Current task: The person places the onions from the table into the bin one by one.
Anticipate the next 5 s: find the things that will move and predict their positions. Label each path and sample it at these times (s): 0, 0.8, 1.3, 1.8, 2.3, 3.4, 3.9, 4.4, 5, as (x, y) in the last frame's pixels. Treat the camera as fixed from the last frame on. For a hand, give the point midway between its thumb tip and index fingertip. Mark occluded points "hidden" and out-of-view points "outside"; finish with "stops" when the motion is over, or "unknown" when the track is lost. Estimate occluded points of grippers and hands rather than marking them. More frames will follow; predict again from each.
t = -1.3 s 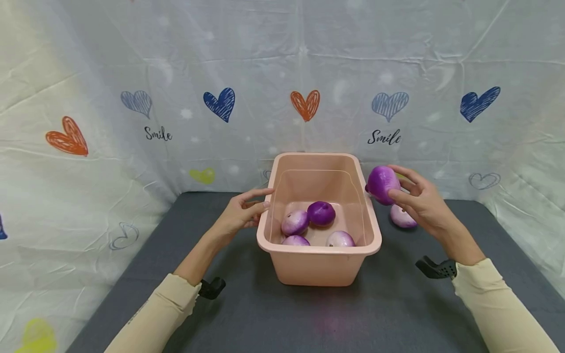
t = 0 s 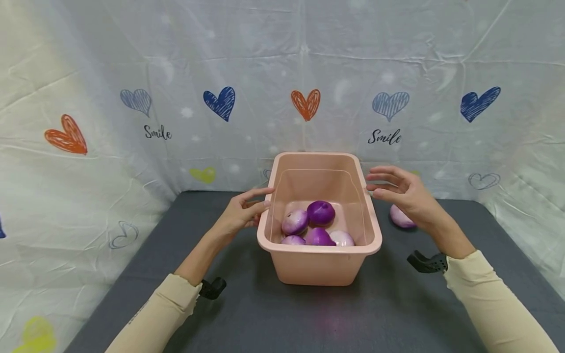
pale purple onion: (403, 216) (403, 216) (403, 216) (407, 214) (402, 215) (415, 210) (418, 208) (418, 202) (409, 184)
right hand: (351, 182) (393, 195) (399, 205) (390, 206) (382, 210) (396, 205) (397, 203) (397, 198) (389, 180)

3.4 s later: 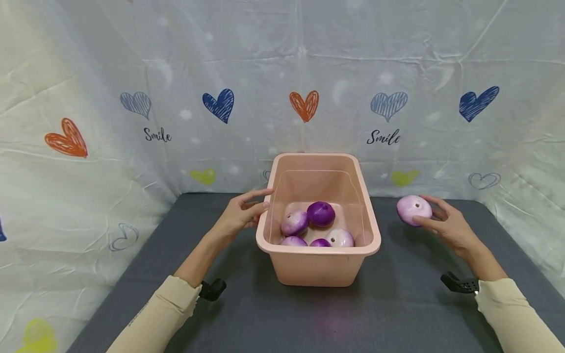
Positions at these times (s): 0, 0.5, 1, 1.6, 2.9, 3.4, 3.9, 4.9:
pale purple onion: (414, 210) (416, 208) (415, 202) (406, 184) (323, 228) stops
left hand: (255, 196) (255, 196) (255, 197) (255, 197) (255, 196) (256, 196) (255, 195) (224, 208)
right hand: (395, 205) (397, 204) (396, 198) (388, 180) (345, 174) (366, 184) (385, 200) (390, 213)

